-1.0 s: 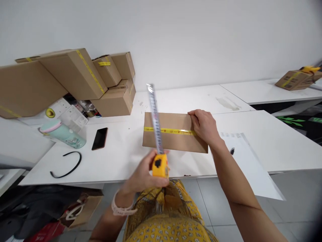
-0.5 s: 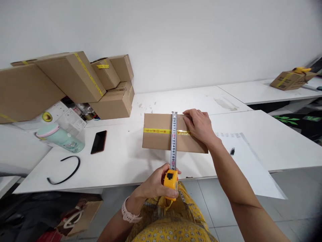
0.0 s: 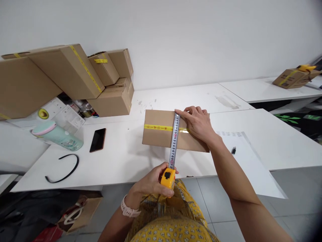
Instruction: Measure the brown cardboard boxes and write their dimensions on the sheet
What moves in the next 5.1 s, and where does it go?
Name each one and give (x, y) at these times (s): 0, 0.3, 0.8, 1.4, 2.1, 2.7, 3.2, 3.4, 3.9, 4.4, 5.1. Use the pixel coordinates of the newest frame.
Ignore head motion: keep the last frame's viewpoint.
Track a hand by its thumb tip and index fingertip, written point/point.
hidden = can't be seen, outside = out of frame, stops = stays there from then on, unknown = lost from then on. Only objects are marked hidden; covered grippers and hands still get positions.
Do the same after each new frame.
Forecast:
brown cardboard box with yellow tape: (176, 130) (176, 131) (176, 131) (175, 131) (172, 137) (172, 137) (172, 137) (172, 137) (172, 137) (176, 138) (180, 133)
yellow tape measure: (168, 179) (169, 179) (170, 180) (168, 183) (164, 198) (149, 186) (123, 158) (124, 155) (122, 155) stops
black and clear pen: (233, 153) (233, 153) (233, 153) (233, 153) (233, 153) (233, 153) (233, 152) (259, 148) (259, 160) (281, 151) (246, 149)
white sheet of paper with notes: (251, 163) (251, 163) (251, 163) (251, 163) (251, 163) (251, 163) (251, 163) (251, 163) (239, 160) hidden (191, 156)
left hand: (176, 196)/(177, 173) (176, 198)/(178, 173) (177, 198)/(178, 173) (175, 204)/(177, 175) (168, 219)/(169, 189) (152, 197)/(142, 162) (128, 159)/(120, 150) (127, 156)/(120, 148) (128, 154)/(119, 147) (163, 150)/(163, 139) (183, 167)/(180, 146)
right hand: (189, 116)/(175, 111) (189, 116)/(176, 111) (189, 116)/(175, 112) (185, 117)/(177, 108) (214, 147)/(207, 134) (211, 161)/(210, 161) (233, 152)/(227, 147) (252, 153)/(252, 145) (257, 154)/(258, 155) (243, 137)/(256, 142) (231, 142)/(234, 143)

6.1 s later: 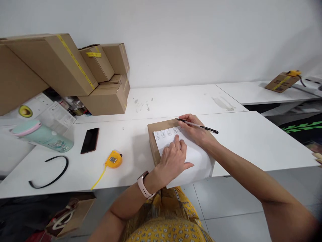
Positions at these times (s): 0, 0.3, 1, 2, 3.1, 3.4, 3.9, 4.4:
black and clear pen: (197, 126) (203, 112) (196, 118) stops
right hand: (180, 120)/(182, 121) (182, 120)/(184, 124) (178, 127)/(184, 131) stops

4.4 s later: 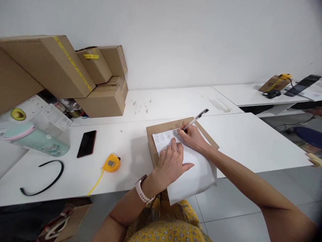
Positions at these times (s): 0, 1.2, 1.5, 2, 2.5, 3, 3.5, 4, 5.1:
yellow tape measure: (112, 163) (112, 163) (112, 163) (112, 163) (112, 163) (112, 163) (112, 163) (114, 162) (138, 171)
black and clear pen: (194, 120) (195, 120) (195, 121) (196, 120) (195, 121) (230, 146) hidden hidden hidden
white sheet of paper with notes: (185, 162) (185, 162) (185, 162) (185, 161) (184, 161) (187, 161) (191, 167) (187, 162) (238, 143)
left hand: (192, 165)/(178, 146) (192, 165)/(178, 145) (192, 165)/(178, 145) (192, 165)/(179, 145) (193, 165)/(178, 144) (192, 165)/(179, 145) (180, 162)/(175, 151) (121, 161)/(118, 154) (135, 172)/(140, 155)
right hand: (179, 131)/(183, 133) (179, 130)/(184, 132) (179, 131)/(184, 133) (180, 131)/(184, 132) (180, 131)/(184, 132) (228, 136)/(224, 133) (234, 147)/(233, 139) (203, 158)/(199, 149) (261, 137)/(262, 131)

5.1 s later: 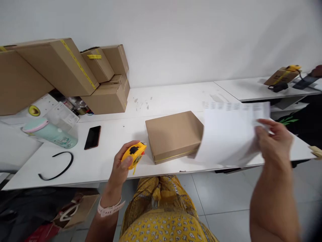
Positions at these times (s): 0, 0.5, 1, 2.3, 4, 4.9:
brown cardboard box with yellow tape: (176, 136) (176, 136) (176, 136) (176, 136) (176, 136) (168, 127)
yellow tape measure: (134, 154) (153, 163) (159, 174) (131, 140) (192, 184) (130, 145)
white sheet of paper with notes: (232, 134) (236, 155) stops
left hand: (132, 155)/(137, 143) (148, 162)/(157, 145) (163, 173)/(165, 159) (134, 134)/(140, 133) (204, 189)/(194, 171) (137, 149)/(137, 133)
right hand: (254, 127)/(256, 122) (230, 135)/(227, 133) (169, 163)/(178, 171) (192, 122)/(189, 129) unknown

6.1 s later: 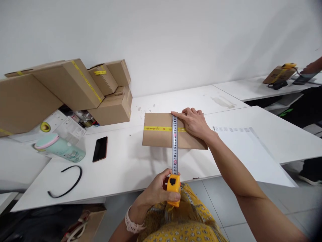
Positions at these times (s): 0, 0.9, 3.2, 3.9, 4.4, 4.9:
brown cardboard box with yellow tape: (175, 130) (171, 143) (183, 143) (183, 137) stops
yellow tape measure: (174, 188) (168, 202) (123, 166) stops
black and clear pen: (221, 155) (221, 155) (316, 151) (235, 134) (195, 124) (201, 117)
white sheet of paper with notes: (248, 155) (248, 155) (248, 144) (191, 156) (189, 155) (187, 152)
left hand: (182, 200)/(180, 178) (172, 216)/(173, 191) (168, 160)/(164, 146) (197, 169)/(191, 146) (192, 168)/(191, 145) (191, 165)/(190, 143)
right hand: (184, 117)/(172, 113) (188, 159)/(186, 146) (273, 131)/(293, 137) (227, 123)/(211, 118) (179, 123)/(181, 126) (181, 124)/(186, 126)

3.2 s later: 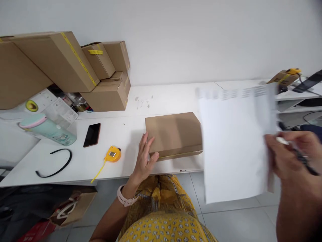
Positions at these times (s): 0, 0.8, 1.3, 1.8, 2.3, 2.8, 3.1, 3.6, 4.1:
black and clear pen: (297, 155) (226, 131) (190, 119) (197, 113) (190, 112) stops
white sheet of paper with notes: (236, 143) (181, 149) (179, 149) (177, 145) stops
left hand: (157, 152)/(155, 138) (184, 161)/(182, 140) (180, 161)/(182, 139) (179, 158)/(182, 136) stops
right hand: (263, 132)/(280, 140) (220, 120)/(205, 114) (173, 115)/(175, 119) (175, 117)/(179, 120) (175, 121)/(179, 123) stops

